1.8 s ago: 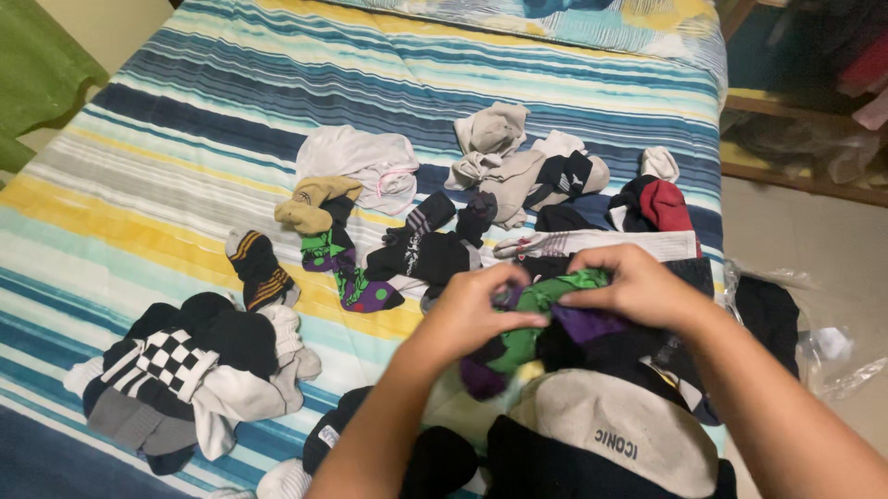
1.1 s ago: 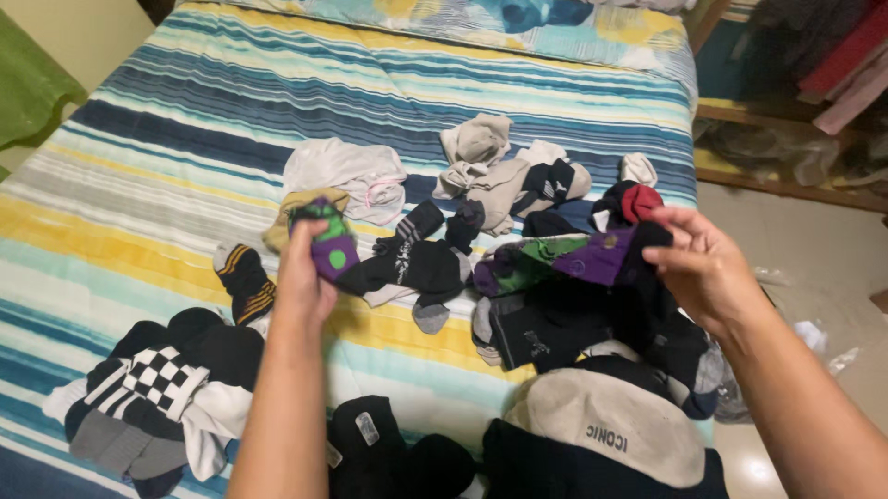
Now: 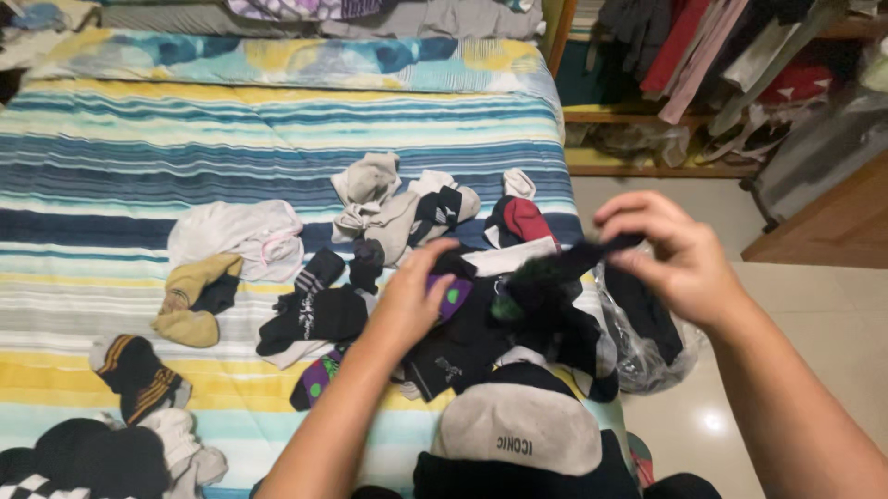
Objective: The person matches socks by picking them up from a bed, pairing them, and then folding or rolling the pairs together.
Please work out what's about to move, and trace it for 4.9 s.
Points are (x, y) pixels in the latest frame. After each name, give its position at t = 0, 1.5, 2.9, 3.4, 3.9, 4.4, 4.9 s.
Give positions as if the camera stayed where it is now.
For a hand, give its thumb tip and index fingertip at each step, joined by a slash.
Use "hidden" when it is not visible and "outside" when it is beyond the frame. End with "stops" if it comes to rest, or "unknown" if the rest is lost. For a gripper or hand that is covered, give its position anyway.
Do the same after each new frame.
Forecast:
green and purple patterned sock: (555, 277) (460, 430) outside hidden hidden hidden hidden
green and purple patterned sock: (438, 299) (447, 367) outside hidden hidden hidden hidden
mustard and dark gray socks: (197, 295) (197, 295) (197, 295) (212, 265) (385, 270) (409, 365) (420, 376)
left hand: (452, 279)/(454, 243) (434, 358)/(401, 353) (247, 362)/(222, 340) (199, 258)/(188, 275) (315, 224)/(303, 234) (346, 366)/(310, 351) (342, 332)/(340, 301)
right hand: (610, 255)/(602, 235) (484, 438)/(530, 395) (489, 343)/(484, 320) (485, 350)/(482, 323) (470, 305)/(466, 288) (484, 335)/(479, 318) (483, 311)/(483, 287)

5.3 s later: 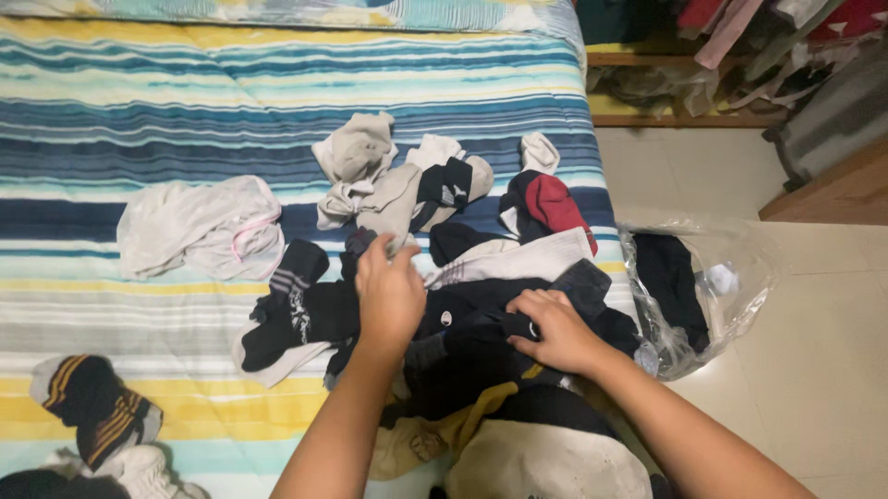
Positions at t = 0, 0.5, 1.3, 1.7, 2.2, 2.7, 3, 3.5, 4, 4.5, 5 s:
beige ICONIC sock: (388, 205) (380, 188) (533, 273) (501, 314) (508, 321) (508, 321) (508, 321) (518, 304) (582, 320) outside (700, 455)
beige ICONIC sock: (355, 147) (355, 147) (355, 147) (355, 147) (358, 134) (461, 190) (581, 260) (783, 293) (714, 394) outside outside
left hand: (411, 270)/(414, 249) (368, 184)/(366, 185) (426, 312)/(425, 292) (378, 287)/(387, 284) (376, 176)/(357, 154) (380, 98)/(433, 118) (491, 260)/(463, 231) (452, 319)/(417, 332) (555, 292)/(549, 282) outside (777, 389)/(784, 400)
right hand: (513, 344)/(511, 313) (507, 340)/(502, 297) (675, 283)/(669, 277) (580, 284)/(573, 281) (558, 293)/(555, 290) (566, 280)/(562, 277) (680, 271)/(667, 246) (792, 287)/(776, 259) (738, 358)/(719, 341) outside outside

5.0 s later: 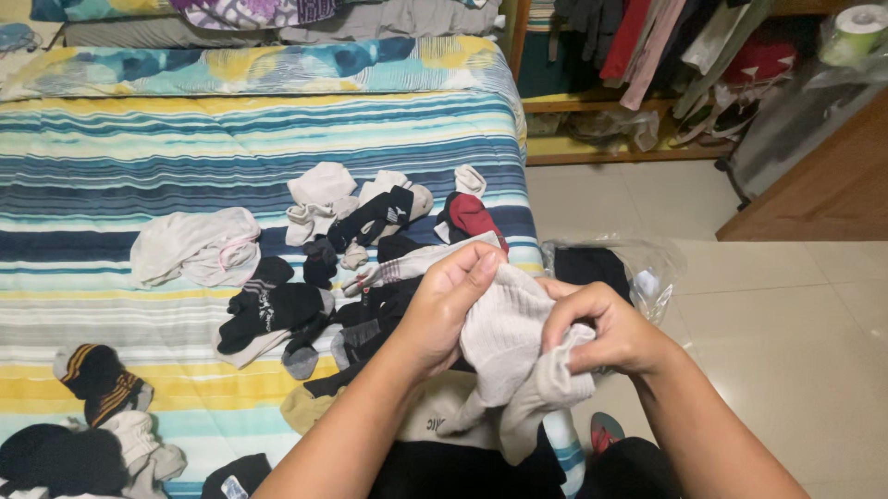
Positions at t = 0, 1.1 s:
beige ICONIC sock: (499, 333) (522, 309)
beige ICONIC sock: (544, 395) (500, 378)
left hand: (491, 259)/(506, 270) (516, 408)/(503, 403)
right hand: (566, 370)/(552, 351) (534, 289)/(530, 294)

